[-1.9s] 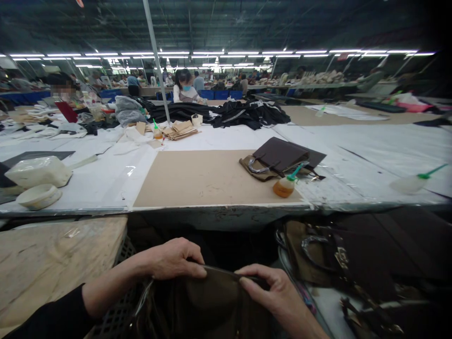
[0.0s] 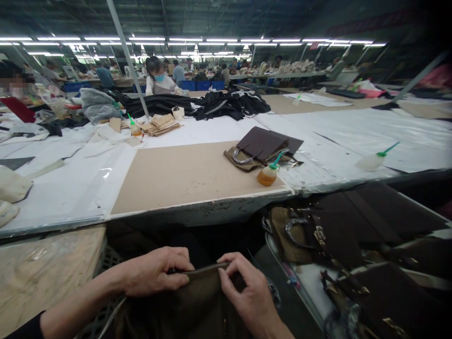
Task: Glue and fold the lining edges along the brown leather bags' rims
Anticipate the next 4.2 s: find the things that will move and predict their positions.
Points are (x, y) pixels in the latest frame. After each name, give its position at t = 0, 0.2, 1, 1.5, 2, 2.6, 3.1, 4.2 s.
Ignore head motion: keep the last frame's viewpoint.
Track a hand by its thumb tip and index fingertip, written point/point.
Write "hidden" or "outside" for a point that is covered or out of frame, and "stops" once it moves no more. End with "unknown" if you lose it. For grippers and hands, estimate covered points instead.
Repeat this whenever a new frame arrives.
olive-brown leather bag with lining: (194, 308) (196, 307) (199, 322) (186, 309) (166, 307) (163, 313) (175, 310) (172, 310)
left hand: (189, 282)/(189, 291) (191, 286)/(190, 296) (213, 284)/(206, 296) (164, 282)/(173, 281) (152, 298)/(161, 279) (164, 284)/(161, 272) (172, 284)/(170, 272) (166, 277)/(164, 276)
right hand: (224, 270)/(230, 282) (225, 271)/(242, 276) (226, 280)/(240, 277) (223, 270)/(235, 265) (197, 264)/(190, 247) (184, 275)/(181, 274) (193, 274)/(185, 273) (192, 271)/(184, 266)

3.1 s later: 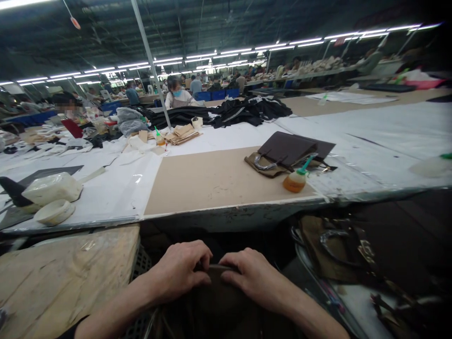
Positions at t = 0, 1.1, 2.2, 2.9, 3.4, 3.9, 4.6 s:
olive-brown leather bag with lining: (212, 307) (209, 307) (216, 314) (216, 310) (214, 309) (216, 316) (227, 310)
left hand: (207, 283)/(204, 271) (201, 275)/(199, 273) (200, 307)/(202, 304) (204, 276)/(197, 277) (202, 274)/(199, 266) (211, 277)/(215, 284) (209, 279)/(212, 282)
right hand: (226, 275)/(218, 273) (225, 272)/(217, 267) (229, 278)/(223, 271) (232, 271)/(230, 275) (231, 274)/(224, 260) (226, 277)/(217, 280) (271, 285)/(247, 286)

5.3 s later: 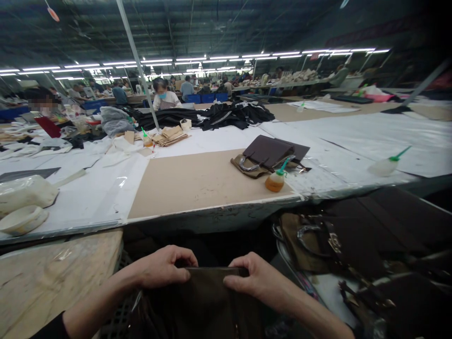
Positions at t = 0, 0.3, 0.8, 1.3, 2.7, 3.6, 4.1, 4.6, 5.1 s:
olive-brown leather bag with lining: (205, 305) (215, 315) (221, 319) (220, 306) (218, 293) (218, 296) (220, 298) (225, 303) (227, 306)
left hand: (191, 278)/(200, 275) (221, 292)/(224, 281) (235, 291)/(231, 291) (227, 289)/(227, 267) (216, 272)/(220, 262) (218, 277)/(219, 265) (220, 277)/(221, 266) (222, 279)/(224, 269) (226, 285)/(237, 275)
right hand: (227, 282)/(230, 290) (234, 290)/(237, 299) (242, 295)/(244, 308) (250, 283)/(238, 272) (245, 269)/(234, 268) (247, 277)/(232, 270) (247, 277)/(238, 277) (248, 277)/(242, 283) (247, 280)/(253, 289)

